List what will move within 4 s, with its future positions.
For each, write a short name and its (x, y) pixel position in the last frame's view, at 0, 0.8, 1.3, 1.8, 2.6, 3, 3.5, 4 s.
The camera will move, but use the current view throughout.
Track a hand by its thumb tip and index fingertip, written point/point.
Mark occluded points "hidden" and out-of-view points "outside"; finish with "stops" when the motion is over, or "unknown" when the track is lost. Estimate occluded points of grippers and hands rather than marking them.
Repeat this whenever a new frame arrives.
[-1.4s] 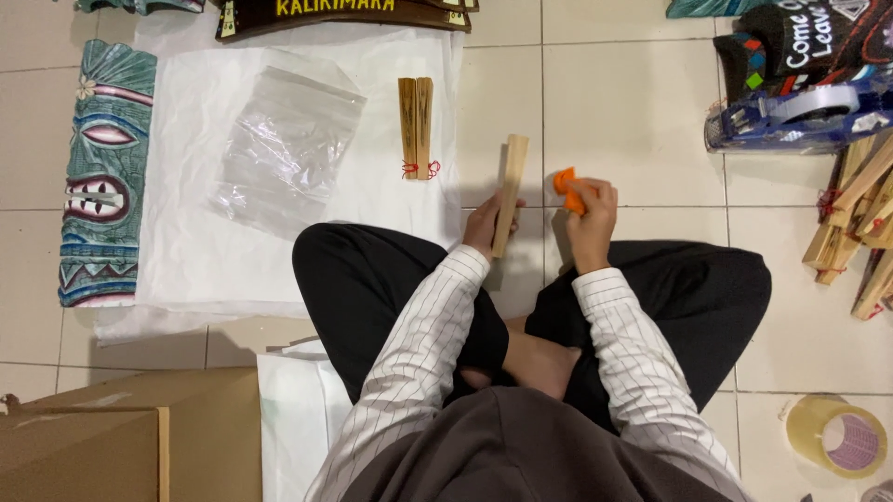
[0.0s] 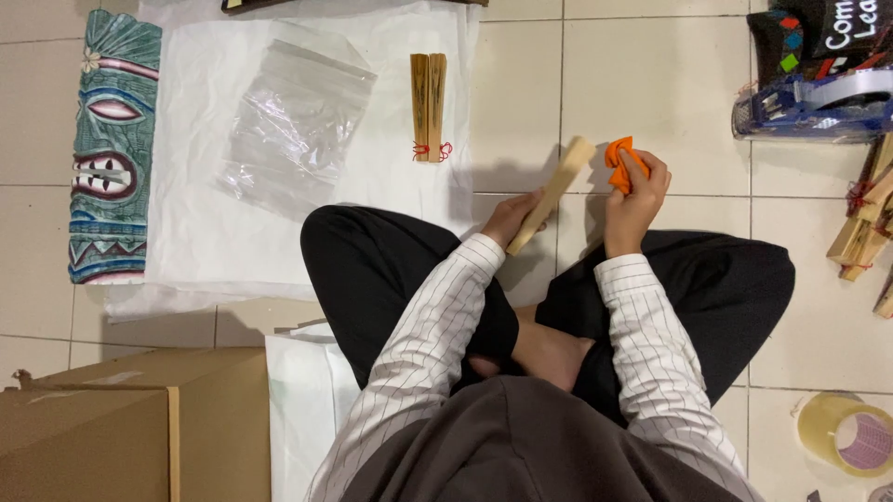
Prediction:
wooden folding fan: (551, 195) (502, 173) (508, 171) (517, 171) (513, 167) (510, 166) (540, 189) (547, 191)
orange cloth: (622, 163) (529, 229) (538, 249) (523, 214) (524, 219) (555, 234) (554, 178) (605, 163)
left hand: (544, 191)/(544, 194) (492, 168)/(508, 177) (503, 168)/(499, 159) (509, 175)/(501, 162) (511, 175)/(509, 162) (507, 171)/(510, 164) (534, 184)/(541, 183) (544, 189)/(547, 183)
right hand: (625, 184)/(621, 155) (545, 239)/(514, 224) (530, 243)/(517, 240) (542, 227)/(513, 213) (540, 229)/(514, 219) (555, 240)/(540, 227) (564, 185)/(542, 175) (609, 183)/(594, 156)

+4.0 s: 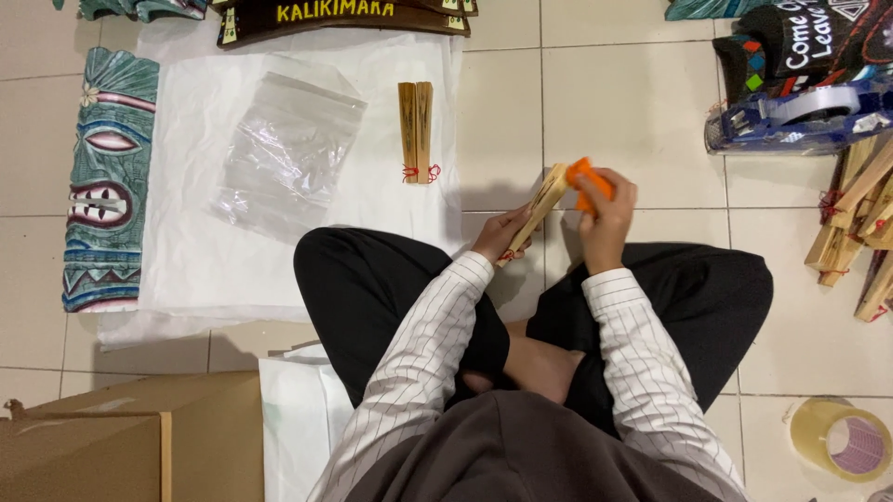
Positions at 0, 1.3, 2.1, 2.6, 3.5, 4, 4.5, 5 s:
orange cloth: (589, 184) (553, 196) (566, 186) (599, 190) (572, 222) (587, 194) (583, 192) (583, 208)
left hand: (532, 210)/(536, 204) (524, 204)/(522, 194) (535, 213)/(537, 204) (527, 211)/(529, 199) (549, 226)/(542, 217) (525, 206)/(531, 207) (529, 209)/(535, 219) (532, 211)/(538, 222)
right hand: (594, 203)/(578, 178) (565, 208)/(542, 186) (563, 194)/(542, 183) (601, 201)/(598, 175) (571, 182)/(569, 185) (577, 193)/(591, 168) (587, 194)/(572, 183) (591, 177)/(584, 172)

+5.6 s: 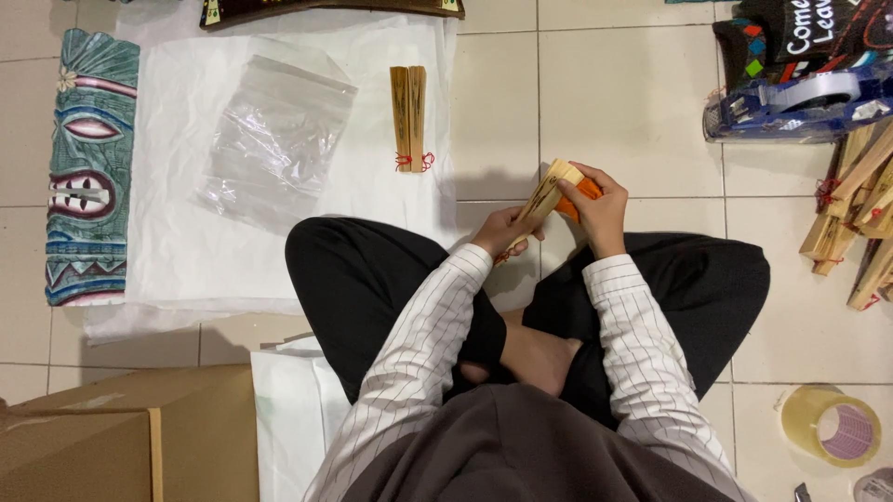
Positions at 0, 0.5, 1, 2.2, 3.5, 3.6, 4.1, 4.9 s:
wooden folding fan: (534, 209) (535, 202) (541, 205) (531, 192) (534, 195) (535, 198) (509, 189) (527, 211)
orange cloth: (578, 197) (577, 200) (577, 207) (584, 200) (592, 176) (580, 179) (583, 188) (539, 188)
left hand: (540, 216)/(539, 213) (537, 210)/(528, 197) (533, 205)/(548, 207) (527, 211)/(521, 188) (526, 212)/(520, 190) (525, 213)/(523, 191) (521, 194)/(503, 177) (525, 200)/(535, 208)
right hand: (554, 181)/(570, 162) (579, 165)/(575, 155) (560, 191)/(561, 157) (613, 164)/(585, 164) (599, 182)/(580, 162) (590, 187)/(569, 172) (586, 179)/(584, 160) (550, 193)/(527, 193)

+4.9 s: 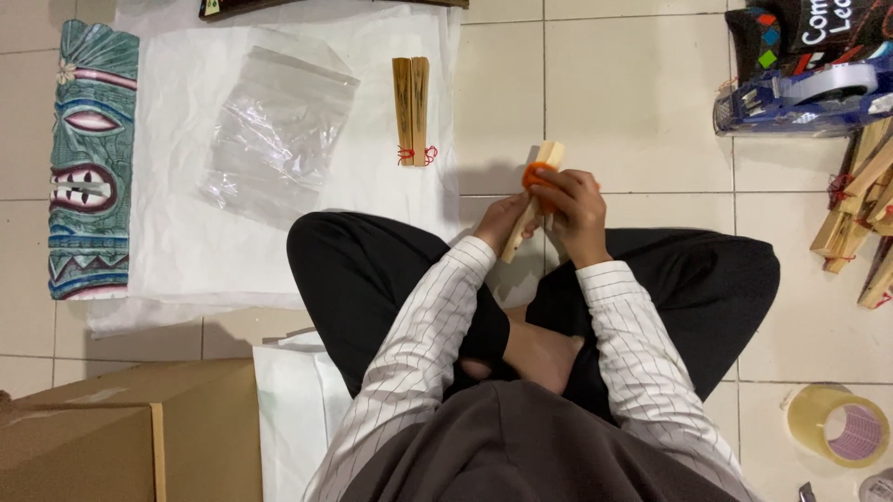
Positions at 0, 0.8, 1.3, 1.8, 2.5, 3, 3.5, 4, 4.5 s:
wooden folding fan: (532, 202) (538, 207) (507, 184) (491, 181) (544, 203) (536, 203) (494, 182) (496, 176) (535, 194)
orange cloth: (544, 179) (560, 178) (508, 213) (501, 236) (585, 165) (573, 170) (496, 227) (571, 197) (587, 165)
left hand: (530, 191)/(540, 199) (541, 194)/(541, 198) (500, 174)/(510, 182) (486, 167)/(498, 180) (556, 197)/(552, 185) (545, 192)/(542, 189) (487, 173)/(498, 179) (486, 166)/(490, 154) (537, 184)/(535, 176)
right hand: (555, 184)/(532, 184) (575, 187)/(556, 177) (526, 225)/(501, 218) (519, 240)/(489, 236) (594, 172)/(588, 155) (585, 184)/(572, 165) (516, 234)/(490, 232) (574, 195)/(574, 176) (594, 176)/(588, 154)

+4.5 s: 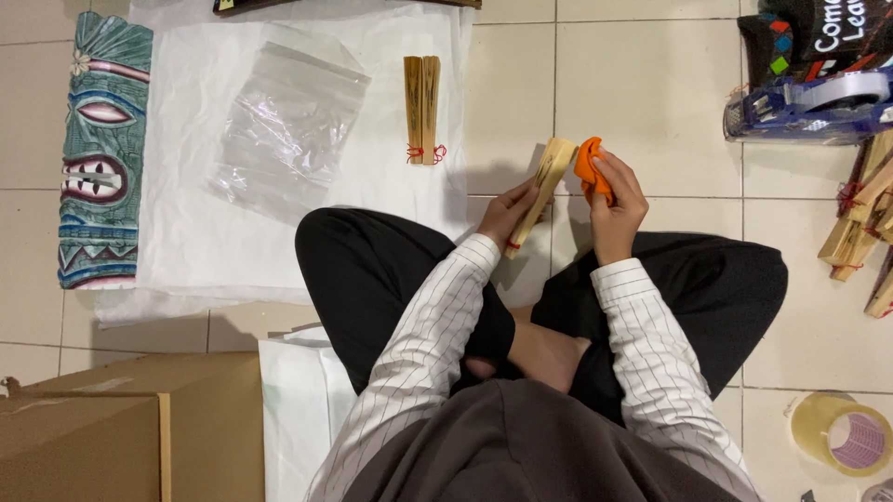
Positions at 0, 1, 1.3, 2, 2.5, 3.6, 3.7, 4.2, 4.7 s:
wooden folding fan: (539, 197) (538, 200) (530, 193) (537, 199) (524, 193) (489, 172) (494, 170) (508, 175) (505, 183)
orange cloth: (592, 169) (588, 179) (599, 181) (595, 179) (538, 201) (560, 242) (557, 242) (543, 240) (533, 250)
left hand: (542, 187)/(539, 178) (543, 191)/(534, 183) (535, 185)/(528, 179) (542, 192)/(534, 182) (522, 179)/(519, 175) (488, 165)/(470, 157) (495, 166)/(470, 154) (512, 174)/(487, 153) (504, 170)/(494, 157)
right hand: (599, 180)/(593, 158) (580, 172)/(593, 156) (605, 169)/(610, 155) (589, 178)/(596, 160) (544, 208)/(532, 195) (544, 226)/(547, 232) (535, 224)/(547, 219) (525, 230)/(528, 223) (513, 245)/(512, 240)

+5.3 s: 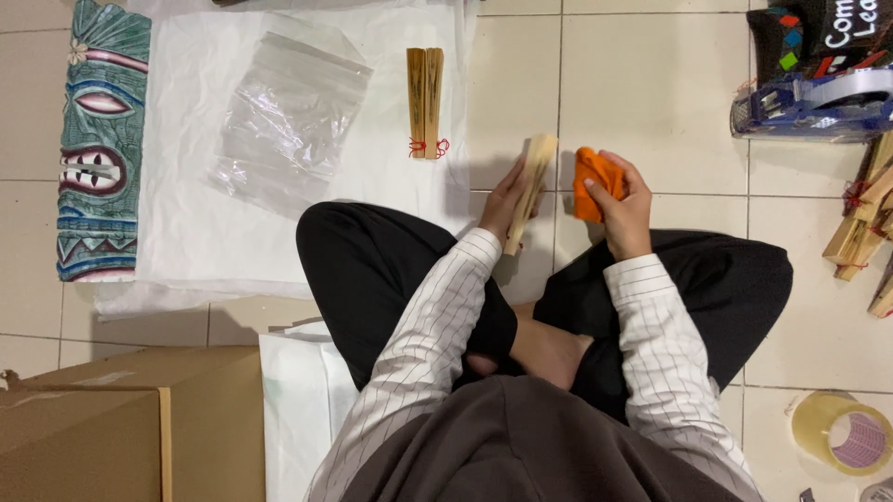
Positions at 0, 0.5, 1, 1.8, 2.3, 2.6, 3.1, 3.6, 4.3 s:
wooden folding fan: (529, 194) (525, 192) (528, 194) (508, 183) (496, 183) (485, 180) (489, 180) (522, 182) (542, 195)
orange cloth: (596, 184) (582, 185) (563, 186) (519, 219) (510, 231) (521, 255) (535, 248) (602, 184) (615, 195)
left hand: (527, 175)/(522, 157) (523, 170)/(523, 161) (525, 172)/(524, 162) (500, 168)/(497, 155) (488, 164)/(484, 152) (471, 162)/(465, 153) (473, 161)/(479, 149) (522, 171)/(517, 156) (547, 190)/(544, 179)
right hand: (586, 177)/(607, 149) (593, 194)/(581, 183) (577, 196)/(561, 180) (534, 229)/(514, 218) (520, 238)/(501, 226) (514, 258)/(509, 259) (533, 258)/(521, 257) (582, 184)/(598, 168) (556, 173)/(567, 170)

